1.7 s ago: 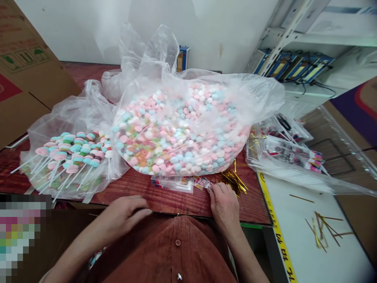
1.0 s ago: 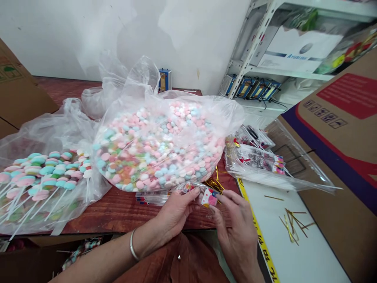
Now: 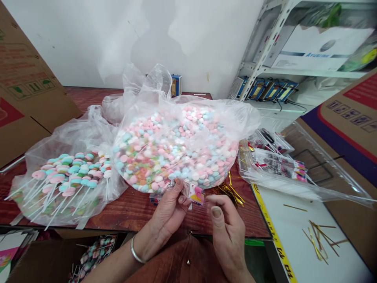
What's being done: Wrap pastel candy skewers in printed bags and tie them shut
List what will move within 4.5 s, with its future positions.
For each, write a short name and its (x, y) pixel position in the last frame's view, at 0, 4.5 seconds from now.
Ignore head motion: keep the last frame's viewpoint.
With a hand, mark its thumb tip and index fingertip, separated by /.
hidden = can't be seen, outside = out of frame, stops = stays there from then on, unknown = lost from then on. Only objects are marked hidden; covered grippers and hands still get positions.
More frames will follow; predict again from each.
printed clear candy bag: (186, 191) (171, 183)
pastel candy skewer: (106, 164) (203, 204)
left hand: (184, 179)/(179, 187) (174, 175)/(172, 173)
right hand: (213, 207)/(208, 206) (225, 223)/(221, 234)

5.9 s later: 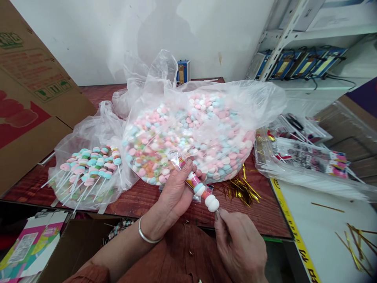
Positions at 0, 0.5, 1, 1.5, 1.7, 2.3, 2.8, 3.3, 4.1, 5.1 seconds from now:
printed clear candy bag: (184, 169) (184, 166) (186, 167) (186, 167) (188, 167) (185, 163) (194, 165) (193, 169) (211, 172) (215, 169)
pastel candy skewer: (201, 191) (200, 188) (199, 187) (198, 184) (199, 181) (197, 177) (202, 178) (200, 183) (211, 171) (215, 169)
left hand: (194, 160)/(193, 158) (193, 160)/(196, 158) (194, 160)/(197, 159) (192, 159)/(196, 163) (196, 161)/(199, 168) (194, 152)/(195, 151) (202, 159)/(203, 161) (198, 154)/(199, 161) (224, 184)/(232, 192) (226, 190)/(231, 187)
right hand: (218, 216)/(213, 213) (215, 205)/(209, 220) (211, 212)/(208, 209) (210, 207)/(208, 209) (207, 203)/(206, 203) (215, 205)/(208, 197) (217, 203)/(211, 199) (212, 203)/(206, 218) (222, 197)/(214, 204) (229, 194)/(224, 205)

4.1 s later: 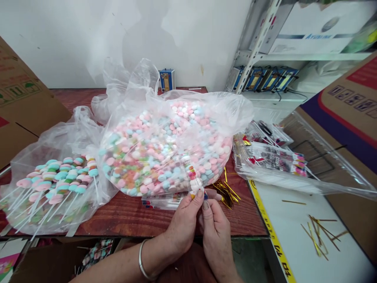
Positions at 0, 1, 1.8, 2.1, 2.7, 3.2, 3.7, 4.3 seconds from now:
printed clear candy bag: (193, 178) (196, 175) (197, 183) (189, 187) (161, 175) (189, 181) (208, 186) (213, 186)
pastel candy skewer: (193, 177) (196, 175) (197, 183) (189, 187) (161, 175) (188, 181) (207, 186) (210, 188)
gold twist tie: hidden hidden hidden hidden hidden (223, 205) (204, 197) (195, 200)
left hand: (204, 190)/(212, 197) (206, 196)/(211, 192) (202, 207)/(207, 206) (197, 207)/(199, 206) (175, 195)/(172, 193) (177, 191)/(179, 195) (185, 193)/(191, 192) (193, 195)/(194, 196)
right hand: (203, 203)/(196, 211) (209, 199)/(205, 210) (203, 212)/(199, 218) (195, 215)/(190, 227) (229, 207)/(225, 210) (227, 207)/(227, 215) (208, 212)/(208, 220) (197, 201)/(197, 208)

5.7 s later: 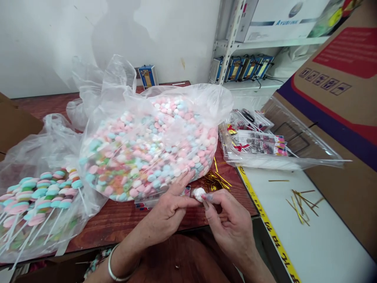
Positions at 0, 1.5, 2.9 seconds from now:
printed clear candy bag: (153, 202) (167, 198) (164, 193)
right hand: (207, 202)/(204, 209) (185, 194)/(184, 197) (188, 198)/(187, 207)

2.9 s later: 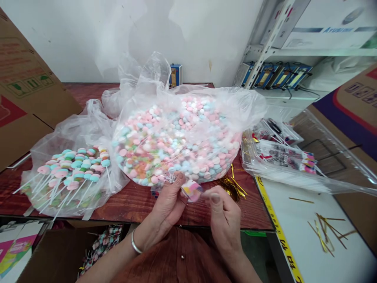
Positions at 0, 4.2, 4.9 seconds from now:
printed clear candy bag: (184, 186) (153, 171) (167, 165)
pastel candy skewer: (104, 156) hidden (181, 183)
left hand: (186, 173)/(183, 176) (153, 159)/(151, 160) (168, 151)/(172, 151)

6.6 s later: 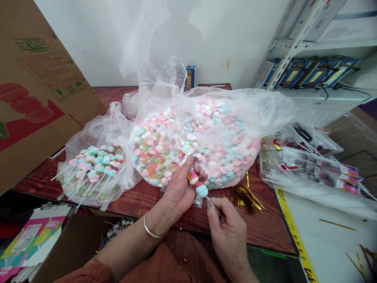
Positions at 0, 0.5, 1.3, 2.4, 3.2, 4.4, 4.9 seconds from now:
printed clear candy bag: (186, 164) (182, 162) (190, 169) (194, 171) (200, 167) (200, 182) (213, 178)
pastel candy skewer: (195, 179) (192, 174) (193, 174) (193, 170) (201, 167) (200, 182) (213, 178)
left hand: (195, 155)/(197, 160) (190, 153)/(192, 152) (195, 157)/(196, 155) (201, 155)/(199, 159) (215, 181)/(224, 185) (210, 206)/(205, 204) (204, 188)/(206, 188)
right hand: (207, 204)/(205, 207) (211, 200)/(207, 195) (209, 195)/(203, 204) (209, 201)/(205, 202) (212, 192)/(204, 190) (210, 211)/(204, 219) (241, 223)/(238, 229)

